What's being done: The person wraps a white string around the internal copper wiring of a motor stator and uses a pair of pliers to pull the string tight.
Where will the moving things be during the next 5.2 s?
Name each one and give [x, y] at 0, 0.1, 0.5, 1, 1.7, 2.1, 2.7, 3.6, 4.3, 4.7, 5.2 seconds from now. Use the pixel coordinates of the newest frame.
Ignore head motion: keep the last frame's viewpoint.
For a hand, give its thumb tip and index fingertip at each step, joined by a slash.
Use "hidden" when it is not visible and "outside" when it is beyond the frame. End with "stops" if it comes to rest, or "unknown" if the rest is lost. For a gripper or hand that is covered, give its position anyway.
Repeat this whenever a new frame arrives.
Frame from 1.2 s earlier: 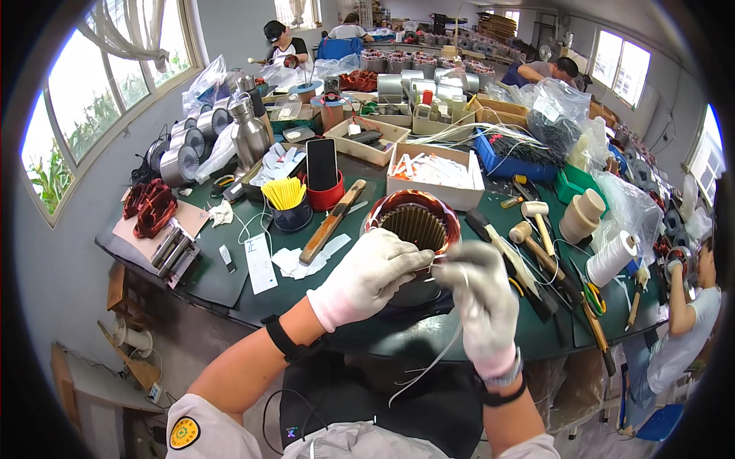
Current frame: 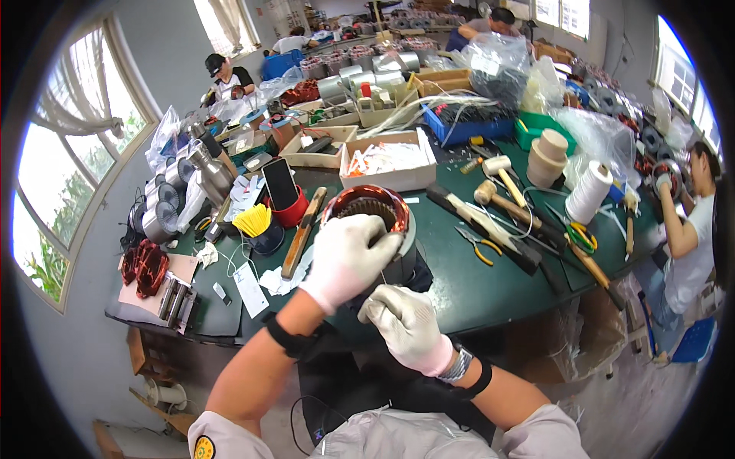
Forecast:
white string: [382, 279] [383, 281] [380, 333] [388, 312] [397, 281] [433, 262] [428, 269] [410, 276] [389, 285] [389, 277] [382, 271]
left hand: [394, 243]/[381, 241] [381, 264]/[377, 241] [364, 268]/[367, 244] [365, 267]/[376, 235] [373, 266]/[385, 243] [389, 263]/[399, 244] [379, 264]/[387, 240] [383, 261]/[390, 240] [375, 276]/[385, 255] [380, 275]/[381, 249] [382, 263]/[376, 244]
right hand: [369, 309]/[367, 314] [369, 308]/[368, 314] [431, 312]/[428, 288] [386, 279]/[389, 260] [417, 293]/[414, 284] [529, 323]/[504, 323] [544, 342]/[543, 332] [449, 301]/[442, 291] [404, 287]/[399, 303] [395, 291]/[397, 309] [375, 306]/[375, 309]

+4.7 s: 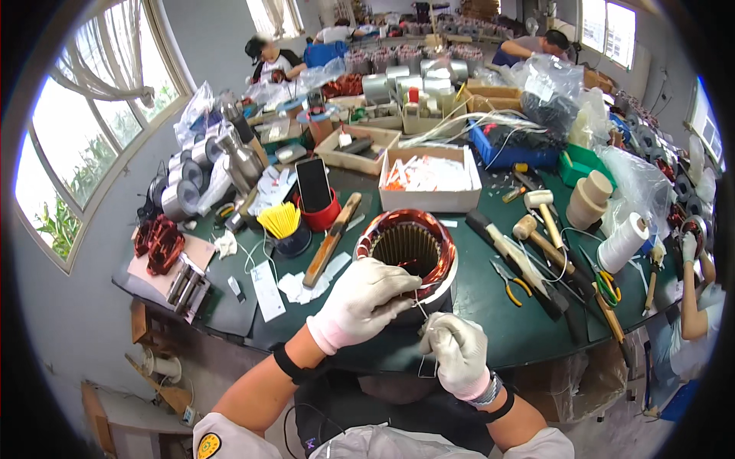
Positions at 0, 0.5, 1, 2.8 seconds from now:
white string: [423, 312] [416, 304] [416, 329] [452, 325]
right hand: [427, 329]/[425, 346] [404, 340]/[403, 343] [480, 327]/[482, 307] [506, 390]/[499, 383]

